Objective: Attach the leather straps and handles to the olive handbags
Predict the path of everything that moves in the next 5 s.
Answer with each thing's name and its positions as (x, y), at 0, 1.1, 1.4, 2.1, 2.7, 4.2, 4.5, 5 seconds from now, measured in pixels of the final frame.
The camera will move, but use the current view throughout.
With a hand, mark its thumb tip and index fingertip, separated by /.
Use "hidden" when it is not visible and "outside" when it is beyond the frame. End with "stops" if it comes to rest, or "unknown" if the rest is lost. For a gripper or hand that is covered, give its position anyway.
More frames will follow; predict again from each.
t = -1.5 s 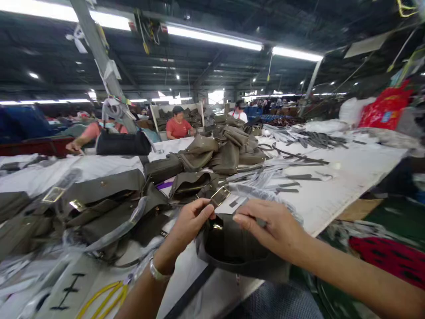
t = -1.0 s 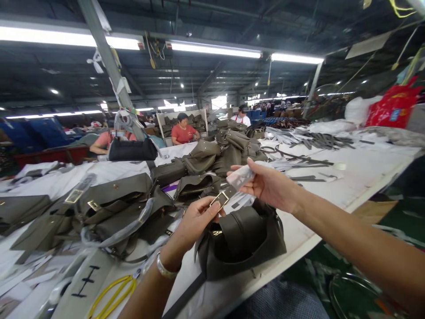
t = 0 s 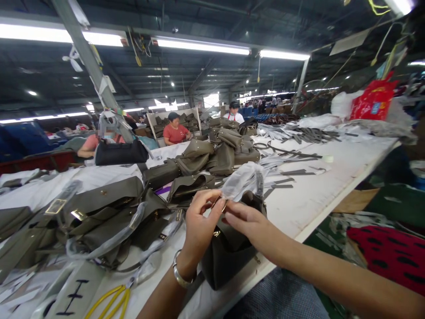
olive leather handbag: (231, 248) (234, 247) (234, 249) (235, 232) (260, 239) (271, 232) stops
plastic-wrapped strap with gold buckle: (244, 175) (250, 174) (246, 179) (240, 180) (228, 177) (243, 179) stops
left hand: (221, 201)/(221, 194) (217, 212)/(224, 206) (211, 219)/(215, 216) (202, 243)/(200, 229) unknown
right hand: (222, 212)/(212, 202) (217, 215)/(212, 223) (209, 240)/(207, 232) (215, 251)/(210, 235) (263, 230)/(256, 224) (270, 251)/(268, 257) (271, 249)/(269, 253) (269, 251)/(270, 247)

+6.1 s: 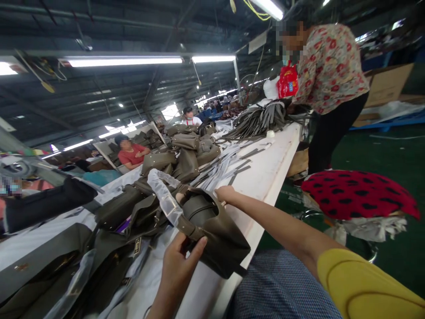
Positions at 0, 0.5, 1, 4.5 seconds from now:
plastic-wrapped strap with gold buckle: (159, 187) (162, 185) (168, 183) hidden
white T-handled tool: hidden (241, 176) (250, 242) (212, 235)
left hand: (206, 238)/(203, 234) (207, 237)/(205, 229) (209, 234)/(209, 227) (51, 226)/(59, 226)
right hand: (216, 199)/(216, 194) (232, 183)/(233, 181) (227, 248)/(223, 243) (212, 236)/(205, 225)

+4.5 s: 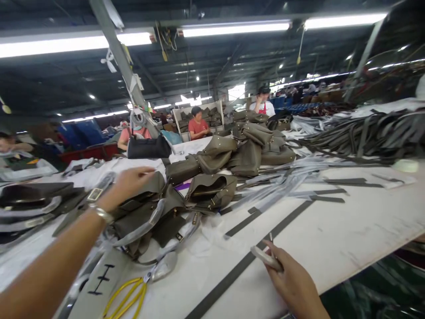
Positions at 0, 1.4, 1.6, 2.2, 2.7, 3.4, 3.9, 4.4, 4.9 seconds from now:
olive leather handbag: (211, 191) (245, 193) (253, 226) (241, 226) (244, 235) (247, 239) (251, 241) (250, 238) (248, 235)
white T-handled tool: (266, 258) hidden (305, 246) stops
left hand: (155, 175)/(157, 176) (233, 174)/(230, 176) (239, 243)/(237, 249) (242, 255)/(249, 247) (205, 213)/(207, 214) (254, 226)/(250, 206) (247, 250)/(250, 231) unknown

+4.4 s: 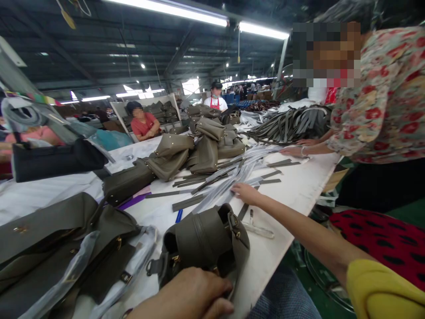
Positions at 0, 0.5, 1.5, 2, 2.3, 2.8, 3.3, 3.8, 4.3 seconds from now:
olive leather handbag: (207, 257) (206, 254) (237, 290) stops
plastic-wrapped olive leather strap: hidden (234, 193) (244, 223) (219, 270) (198, 272) (156, 299) (198, 307) (219, 287) (211, 276)
right hand: (236, 194)/(232, 190) (235, 199)/(232, 193) (238, 211)/(236, 206) (274, 192)/(267, 196) (269, 198)/(262, 199) outside/(188, 305) (253, 302)/(263, 313) (285, 284)/(276, 281) (288, 260)/(277, 252)

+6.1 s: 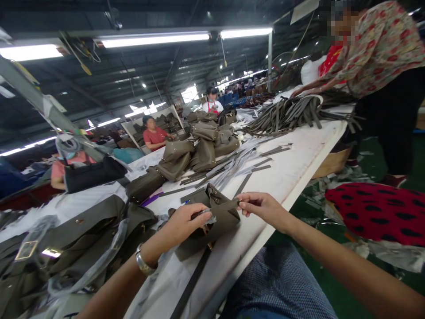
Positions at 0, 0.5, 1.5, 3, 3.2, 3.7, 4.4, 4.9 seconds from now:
olive leather handbag: (207, 222) (207, 222) (207, 222) (208, 233) (208, 232) (209, 232) (206, 235) (204, 237)
plastic-wrapped olive leather strap: (205, 217) (203, 212) (177, 248) (158, 256) (160, 255) (170, 262) (174, 273) (173, 275)
left hand: (211, 213)/(206, 225) (216, 210)/(213, 215) (216, 207)/(216, 219) (213, 207)/(204, 213) (216, 210)/(205, 215) (217, 209)/(206, 219) (215, 212)/(210, 210) (213, 210)/(210, 216)
right hand: (241, 205)/(234, 200) (240, 205)/(233, 195) (232, 197)/(237, 208) (212, 210)/(213, 201) (213, 215)/(215, 196) (216, 214)/(214, 205) (215, 218)/(219, 218) (216, 218)/(215, 213)

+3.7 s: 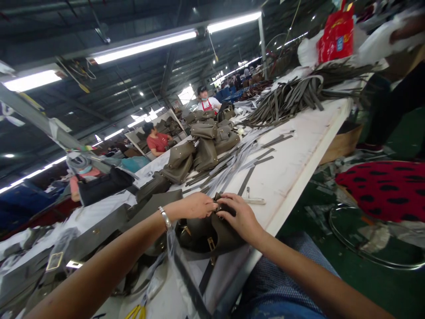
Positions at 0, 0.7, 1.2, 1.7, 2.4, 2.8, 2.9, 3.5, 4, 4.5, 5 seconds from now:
olive leather handbag: (211, 230) (210, 233) (208, 235) (210, 240) (209, 247) (213, 240) (213, 240) (217, 237) (220, 243) (216, 248) (215, 248)
plastic-wrapped olive leather strap: (178, 261) (182, 272) (182, 274) (182, 277) (187, 291) (189, 287) (189, 286) (192, 283) (196, 291) (198, 292) (200, 291)
left hand: (219, 207)/(209, 218) (217, 210)/(213, 208) (215, 208)/(212, 214) (214, 215)/(220, 197) (224, 227)/(219, 221) (220, 224)/(217, 215) (220, 223)/(217, 214) (218, 218)/(214, 207) (222, 222)/(223, 217) (219, 228)/(223, 221) (219, 228)/(222, 219)
right hand: (219, 212)/(216, 203) (218, 215)/(222, 215) (219, 216)/(217, 210) (220, 218)/(221, 215) (229, 222)/(226, 223) (253, 219)/(251, 220) (257, 220)/(254, 220) (230, 216)/(227, 211) (225, 221)/(228, 222) (229, 229)/(226, 231) (227, 229)/(227, 226)

